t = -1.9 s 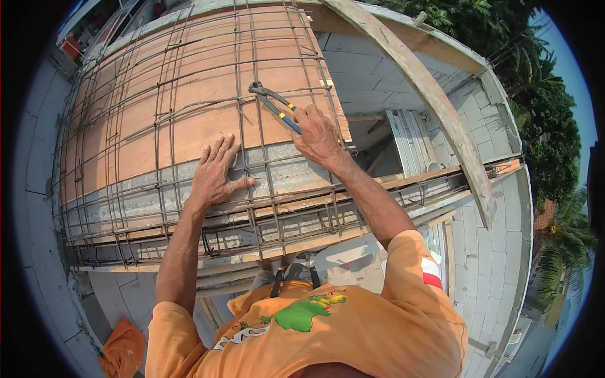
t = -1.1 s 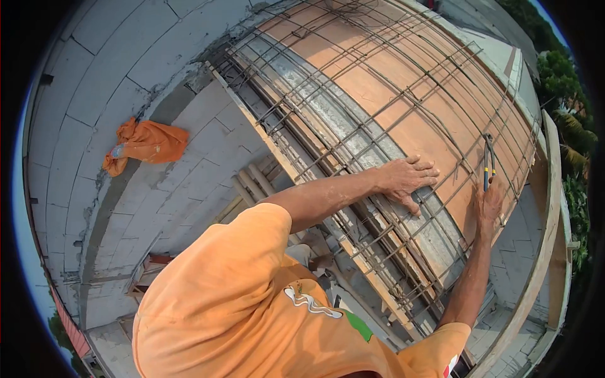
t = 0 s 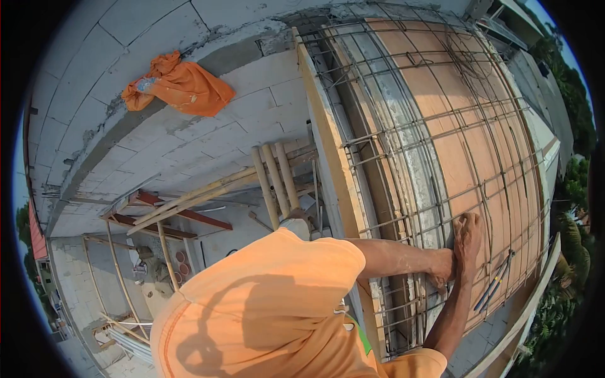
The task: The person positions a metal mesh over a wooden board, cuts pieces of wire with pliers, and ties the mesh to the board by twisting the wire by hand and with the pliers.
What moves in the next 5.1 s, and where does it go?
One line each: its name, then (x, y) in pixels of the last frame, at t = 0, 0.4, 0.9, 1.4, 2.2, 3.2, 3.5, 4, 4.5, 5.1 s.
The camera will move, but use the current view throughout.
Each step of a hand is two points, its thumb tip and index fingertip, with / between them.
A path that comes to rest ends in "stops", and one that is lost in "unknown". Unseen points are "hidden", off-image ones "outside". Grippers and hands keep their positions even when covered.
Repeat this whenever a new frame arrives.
left hand: (438, 290)/(448, 274) (415, 171)/(426, 151) (382, 135)/(395, 108) (382, 133)/(395, 106) (381, 97)/(383, 79) (378, 98)/(382, 77) (377, 97)/(382, 77) (349, 37)/(350, 26) (358, 36)/(359, 22) (363, 57)/(370, 48)
right hand: (459, 219)/(465, 214) (458, 215)/(466, 211) (459, 222)/(467, 218) (448, 252)/(460, 252) (444, 249)/(453, 249) (427, 185)/(444, 178) (415, 169)/(426, 168) (412, 176)/(425, 175) (414, 172)/(428, 171) (422, 242)/(435, 256)

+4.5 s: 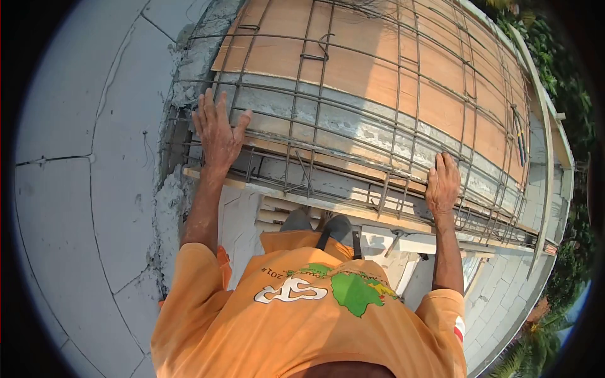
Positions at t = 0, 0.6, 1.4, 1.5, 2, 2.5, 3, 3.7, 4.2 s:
left hand: (249, 111)/(224, 91) (279, 118)/(265, 98) (279, 116)/(262, 93) (277, 115)/(258, 93) (256, 93)/(233, 77) (251, 96)/(230, 87) (245, 91)/(231, 79) (240, 90)/(228, 84) (238, 92)/(229, 85)
right hand: (434, 168)/(440, 153) (474, 196)/(486, 193) (476, 190)/(483, 191) (475, 183)/(480, 184) (466, 177)/(473, 169) (463, 182)/(469, 169) (458, 179)/(465, 166) stops

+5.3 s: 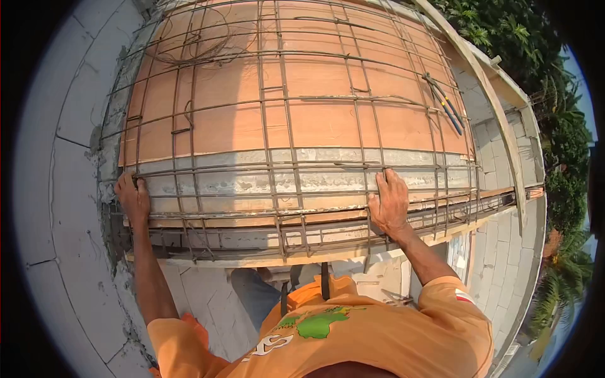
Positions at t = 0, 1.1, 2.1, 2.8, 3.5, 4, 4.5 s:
left hand: (139, 179)/(132, 171) (144, 172)/(135, 169) (346, 144)/(311, 125) (341, 145)/(313, 128) (345, 145)/(322, 130) (357, 142)/(331, 127) (350, 140)/(324, 126)
right hand: (372, 194)/(380, 172) (377, 199)/(385, 181) (495, 182)/(497, 178) (476, 185)/(479, 182) (477, 183)/(479, 186) (478, 182)/(477, 188) (482, 173)/(484, 186)

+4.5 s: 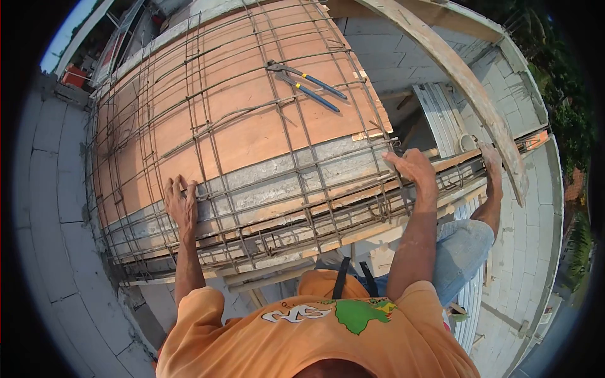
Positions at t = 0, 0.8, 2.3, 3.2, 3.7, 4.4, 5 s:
left hand: (192, 180)/(177, 175) (158, 217)/(154, 240) (163, 235)/(161, 248) (159, 229)/(164, 235) (163, 235)/(165, 245) (164, 227)/(157, 243) (164, 226)/(156, 243)
right hand: (389, 152)/(406, 166) (349, 108)/(362, 94) (274, 71)/(280, 63) (285, 70)/(285, 69) (279, 72)/(287, 70) (274, 74)/(286, 70) (270, 73)/(284, 69)

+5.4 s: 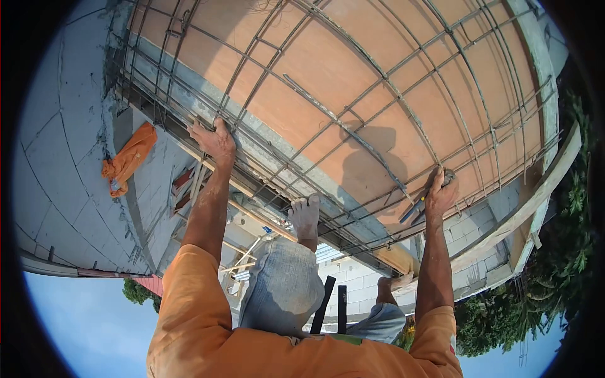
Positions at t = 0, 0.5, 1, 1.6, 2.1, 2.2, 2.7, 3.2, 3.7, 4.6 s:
bundle of thin tie wire: (269, 8) (269, 8) (269, 8) (269, 8) (269, 8) (269, 8) (269, 8) (269, 8) (269, 8) outside
left hand: (217, 116)/(195, 119) (217, 118)/(195, 117) (217, 116)/(196, 120) (219, 114)/(195, 117) (215, 122)/(196, 121) (212, 126)/(195, 121) (370, 31)/(383, 14) (369, 36)/(386, 3) outside outside
right hand: (440, 167)/(446, 170) (437, 169)/(446, 170) (436, 168)/(446, 172) (436, 170)/(447, 174) (439, 172)/(450, 177) (440, 174)/(449, 178) (481, 177)/(493, 173) (479, 169)/(481, 165) (475, 168)/(484, 164) (467, 164)/(478, 160)

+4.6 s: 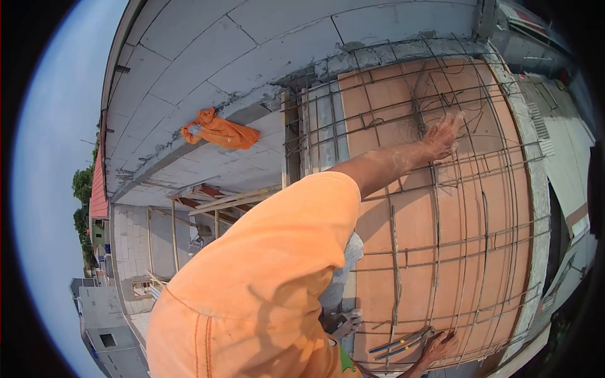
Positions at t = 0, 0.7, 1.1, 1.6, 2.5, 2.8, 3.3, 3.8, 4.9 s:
bundle of thin tie wire: (437, 115) (387, 48) outside outside (512, 115) (499, 156) (476, 161) (455, 167) (428, 133)
left hand: (451, 140)/(461, 117) (406, 16)/(406, 23) outside outside (543, 126)/(539, 123) (521, 197)/(525, 175) (486, 116)/(471, 139) (465, 117)/(453, 133) (445, 93)/(444, 93)
right hand: (446, 331)/(455, 333) (446, 327)/(458, 328) (445, 331)/(458, 328) (456, 330)/(466, 325) (535, 137)/(500, 114) (500, 144)/(486, 137) (476, 149)/(477, 147) (471, 174)/(470, 166) (462, 208)/(464, 204)

